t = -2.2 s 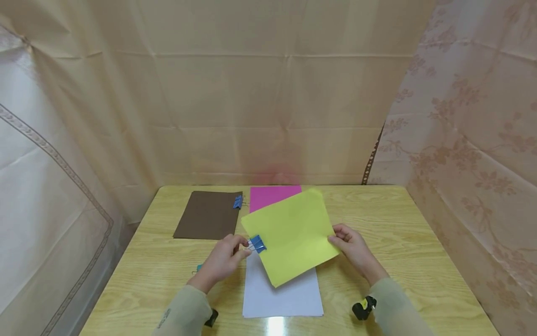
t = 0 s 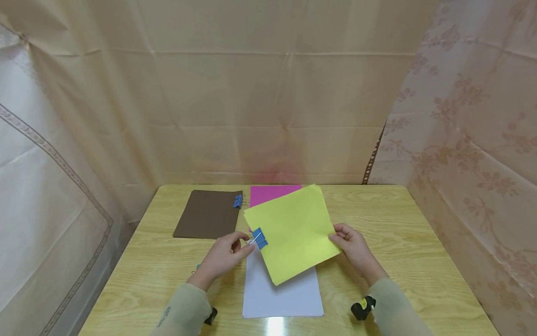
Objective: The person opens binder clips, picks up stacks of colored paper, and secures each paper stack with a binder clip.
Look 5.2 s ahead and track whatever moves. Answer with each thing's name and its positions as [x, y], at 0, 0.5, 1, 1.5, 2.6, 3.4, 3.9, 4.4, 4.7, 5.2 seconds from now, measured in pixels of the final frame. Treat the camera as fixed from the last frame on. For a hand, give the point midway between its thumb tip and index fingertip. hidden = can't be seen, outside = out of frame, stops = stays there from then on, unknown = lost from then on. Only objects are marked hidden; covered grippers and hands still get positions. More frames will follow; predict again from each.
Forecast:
yellow paper stack: [293, 233] [298, 230] [309, 225] [323, 218] [352, 214] [358, 218] [359, 223] stops
blue binder clip: [259, 239] [265, 233] [276, 223] [289, 214] [320, 206] [327, 208] stops
left hand: [253, 243] [252, 239] [248, 241] [236, 243] [208, 250] [197, 261] [195, 265] [198, 270] [199, 273] [202, 272]
right hand: [329, 232] [334, 230] [344, 229] [355, 227] [384, 231] [390, 232] [391, 231] [392, 232] [384, 231] [370, 235]

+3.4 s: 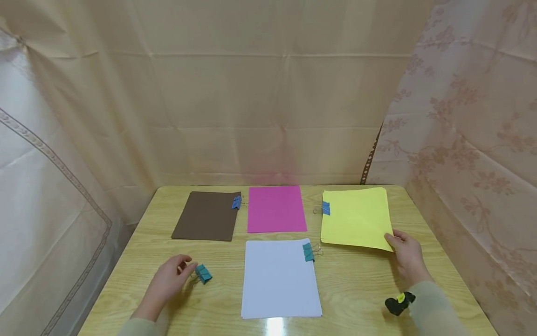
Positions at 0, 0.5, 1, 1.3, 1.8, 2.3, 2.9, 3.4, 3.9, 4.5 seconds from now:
left hand: [196, 262] [193, 266] [196, 271] [198, 274] [200, 273] [200, 275] [199, 275] [198, 272] stops
right hand: [388, 232] [389, 231] [390, 232] [382, 231] [368, 235] [363, 242] stops

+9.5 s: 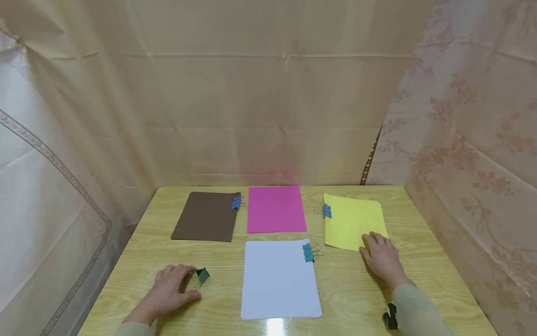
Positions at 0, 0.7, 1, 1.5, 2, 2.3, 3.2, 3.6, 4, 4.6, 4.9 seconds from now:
teal binder clip: [202, 274] [202, 274] [201, 273] [199, 273] [198, 272] [200, 269] [203, 268] [205, 267] stops
left hand: [200, 282] [201, 283] [200, 284] [197, 281] [196, 279] [197, 277] [200, 275] [201, 274] [203, 272] stops

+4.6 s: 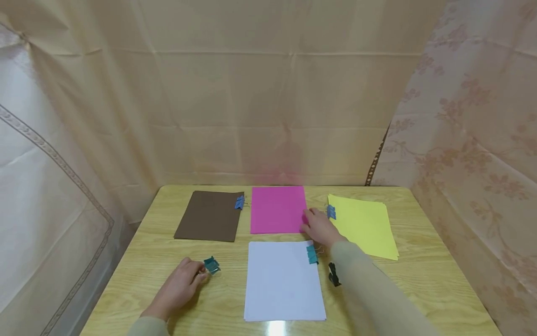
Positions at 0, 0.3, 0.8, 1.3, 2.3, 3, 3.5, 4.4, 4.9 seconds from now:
pink paper stack: [279, 209] [279, 209] [279, 209] [280, 212] [279, 214] [285, 215] [286, 216] [287, 214] [290, 210]
right hand: [303, 219] [302, 218] [296, 218] [297, 224] [304, 221] [310, 223] [315, 226] [315, 222] [319, 218]

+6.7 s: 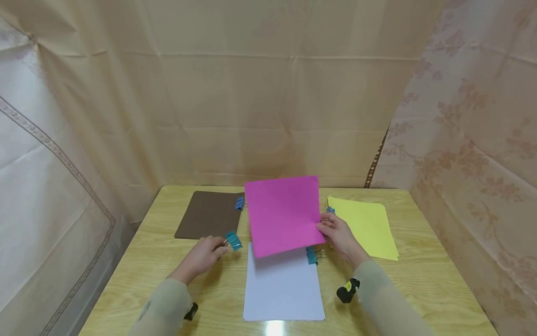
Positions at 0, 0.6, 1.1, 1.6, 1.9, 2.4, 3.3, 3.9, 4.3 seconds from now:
pink paper stack: [284, 215] [280, 221] [278, 226] [278, 230] [276, 234] [276, 235] [279, 229] stops
teal binder clip: [233, 241] [238, 239] [241, 241] [243, 243] [242, 241] [241, 237] [245, 231] stops
left hand: [228, 249] [232, 248] [235, 250] [237, 251] [236, 250] [238, 245] [242, 235] stops
right hand: [318, 220] [315, 221] [313, 222] [313, 224] [312, 227] [311, 230] [314, 226] stops

